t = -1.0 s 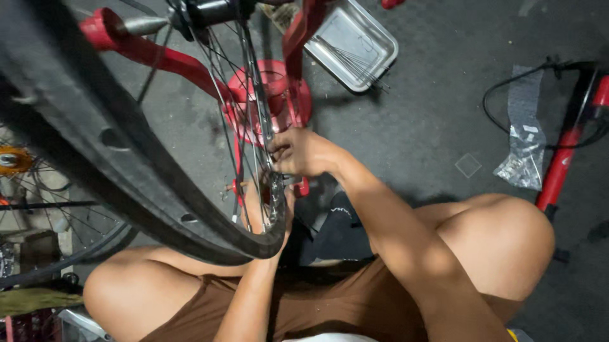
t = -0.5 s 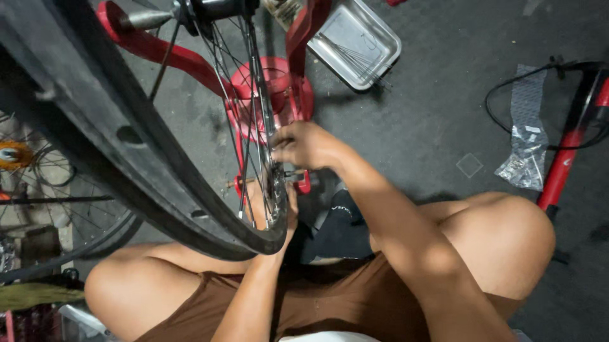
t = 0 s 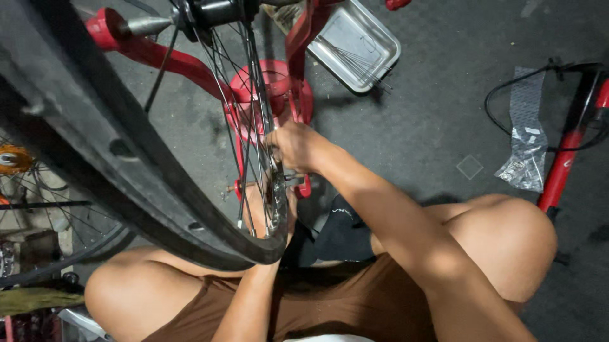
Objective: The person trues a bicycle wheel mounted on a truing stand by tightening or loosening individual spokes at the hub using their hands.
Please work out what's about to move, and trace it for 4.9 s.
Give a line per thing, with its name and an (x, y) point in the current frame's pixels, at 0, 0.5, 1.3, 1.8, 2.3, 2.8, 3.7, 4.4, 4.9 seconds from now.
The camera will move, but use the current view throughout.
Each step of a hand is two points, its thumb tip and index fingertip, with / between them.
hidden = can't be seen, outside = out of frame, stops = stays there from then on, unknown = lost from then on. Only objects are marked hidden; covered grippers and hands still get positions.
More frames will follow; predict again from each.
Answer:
small metal spoke wrench: (269, 144) (280, 132) (276, 155) (275, 158) (278, 159) (277, 151) (275, 147) (285, 125) (278, 152)
left hand: (289, 189)/(267, 168) (300, 192)/(269, 166) (294, 184)/(260, 163) (295, 186)/(258, 162) (294, 188)/(261, 166) (295, 191)/(275, 170) (289, 193)/(276, 171) (300, 193)/(263, 169) (295, 187)/(261, 159)
right hand: (279, 155)/(269, 147) (276, 148)/(276, 126) (269, 168)/(279, 152) (265, 173)/(278, 152) (275, 166)/(267, 150) (281, 154)/(274, 151) (280, 159)/(272, 153) (280, 141)/(284, 128) (273, 168)/(282, 147)

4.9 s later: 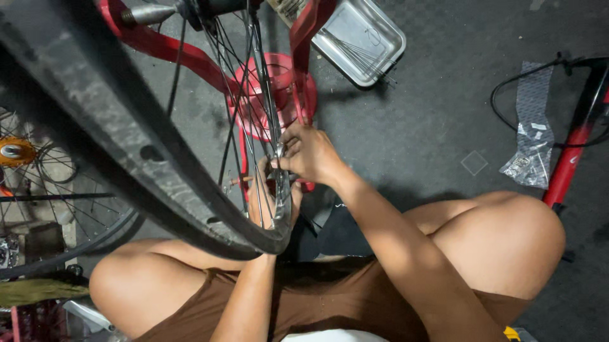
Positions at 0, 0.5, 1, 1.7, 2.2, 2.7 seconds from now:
black spoked bicycle wheel without tire: (167, 138) (175, 133) (201, 126) (299, 108) (351, 92) (384, 101)
small metal spoke wrench: (280, 150) (280, 153) (275, 152) (279, 155) (282, 156) (294, 154)
left hand: (297, 184)/(263, 157) (297, 186)/(262, 156) (295, 185)/(273, 160) (275, 178)/(273, 161) (295, 183)/(256, 152) (295, 188)/(264, 149)
right hand: (276, 166)/(284, 145) (278, 166)/(275, 149) (280, 157)/(276, 146) (295, 144)/(292, 135) (278, 166)/(275, 153) (298, 156)/(290, 146)

